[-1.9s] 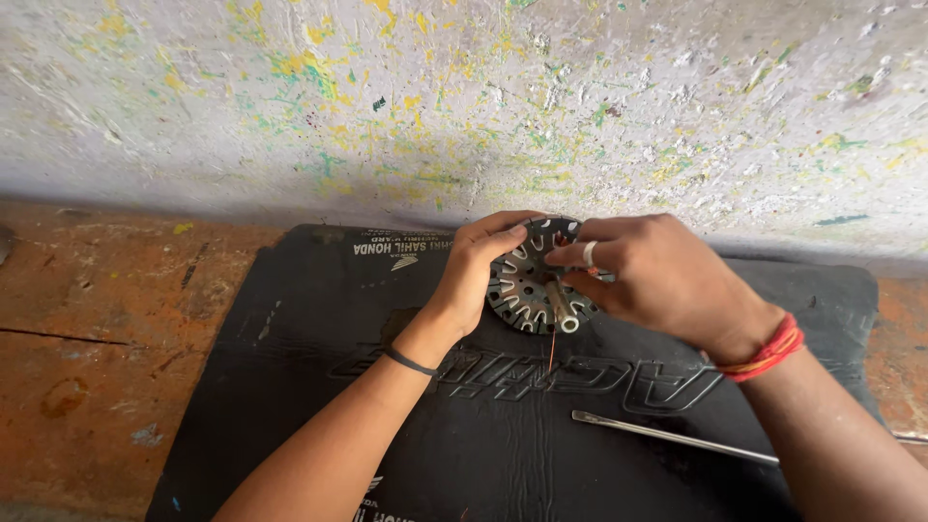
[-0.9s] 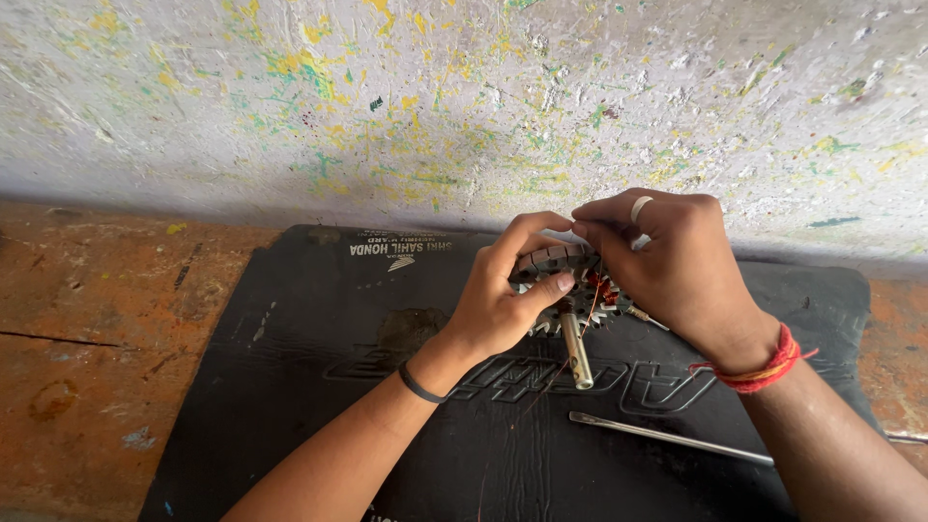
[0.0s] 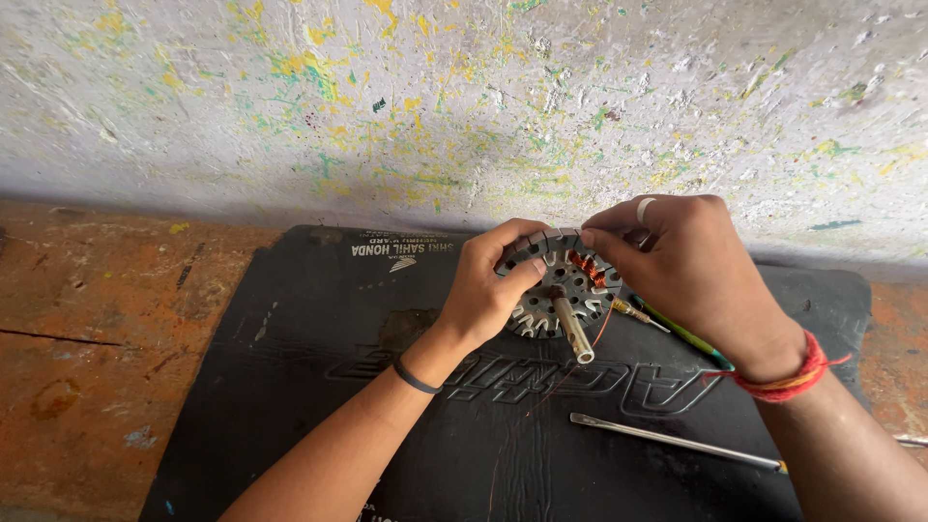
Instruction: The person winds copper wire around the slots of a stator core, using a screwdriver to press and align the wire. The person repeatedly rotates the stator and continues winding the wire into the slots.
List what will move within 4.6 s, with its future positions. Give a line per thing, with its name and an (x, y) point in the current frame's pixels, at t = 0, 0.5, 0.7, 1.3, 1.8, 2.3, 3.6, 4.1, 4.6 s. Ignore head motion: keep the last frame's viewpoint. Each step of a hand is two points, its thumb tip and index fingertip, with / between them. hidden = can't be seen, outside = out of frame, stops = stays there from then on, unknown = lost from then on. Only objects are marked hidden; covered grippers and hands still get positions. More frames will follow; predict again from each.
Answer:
thin copper wire strand: (602, 331) (613, 333) (570, 379) (522, 387) (536, 380) (528, 382) (544, 353) (539, 343) (528, 405)
left hand: (539, 264)/(552, 240) (543, 266)/(556, 254) (542, 258)/(553, 236) (542, 261)/(550, 242) (540, 253)/(544, 234) (552, 259)/(546, 235) (549, 262)/(547, 237) (559, 261)/(554, 235) (558, 263)/(552, 235)
right hand: (590, 240)/(592, 230) (590, 264)/(595, 258) (592, 315)/(587, 313) (521, 516)/(521, 504) (579, 267)/(566, 248) (566, 264)/(561, 256) (570, 292)/(558, 272) (526, 473)/(493, 449) (603, 350)/(544, 325)

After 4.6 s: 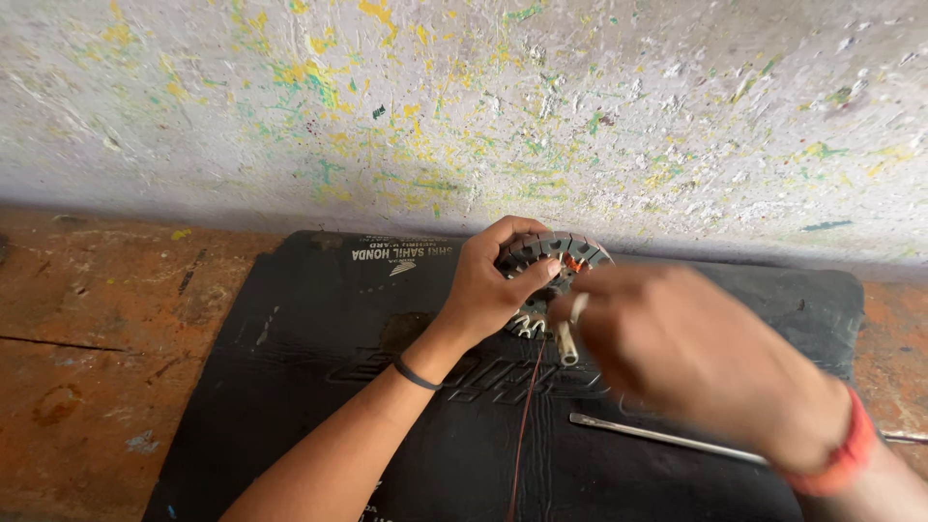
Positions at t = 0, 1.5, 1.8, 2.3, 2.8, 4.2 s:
thin copper wire strand: (526, 406) (521, 343) (564, 316) (559, 325) (561, 324) (469, 476)
left hand: (555, 265)/(549, 238) (564, 272)/(569, 238) (558, 271)/(563, 234) (551, 271)/(559, 253) (561, 274)/(560, 250) (555, 273)/(577, 236)
right hand: (600, 351)/(541, 327) (572, 224)/(574, 221) (593, 202)/(593, 203) (622, 230)/(631, 237) (613, 220)/(619, 230) (534, 440)/(544, 427)

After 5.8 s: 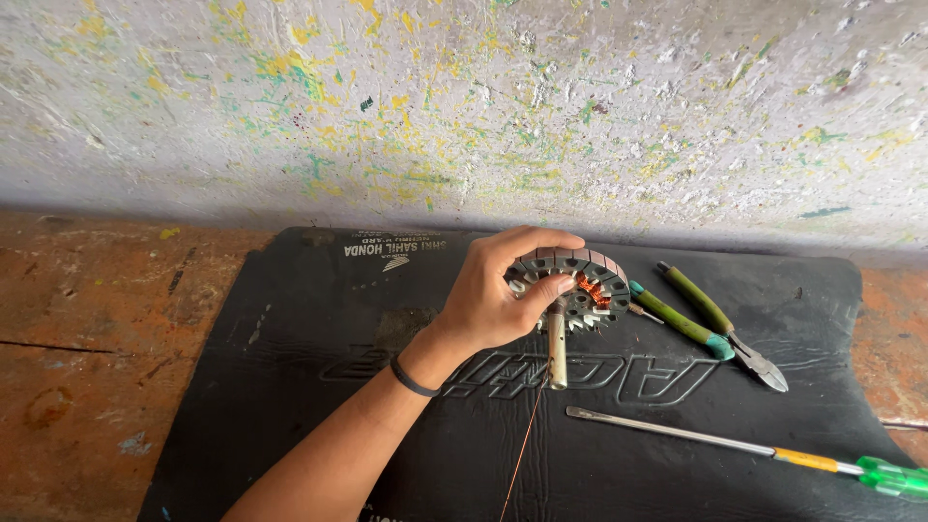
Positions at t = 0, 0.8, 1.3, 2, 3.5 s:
thin copper wire strand: (525, 442) (532, 345) (628, 412) (607, 364) (618, 385)
left hand: (566, 280)/(577, 246) (563, 272)/(570, 234) (572, 275)/(572, 232) (556, 280)/(565, 219) (558, 277)/(572, 251)
right hand: outside (530, 480)/(489, 444) (569, 321)/(587, 326) (577, 241)/(577, 231) (599, 274)/(595, 261)

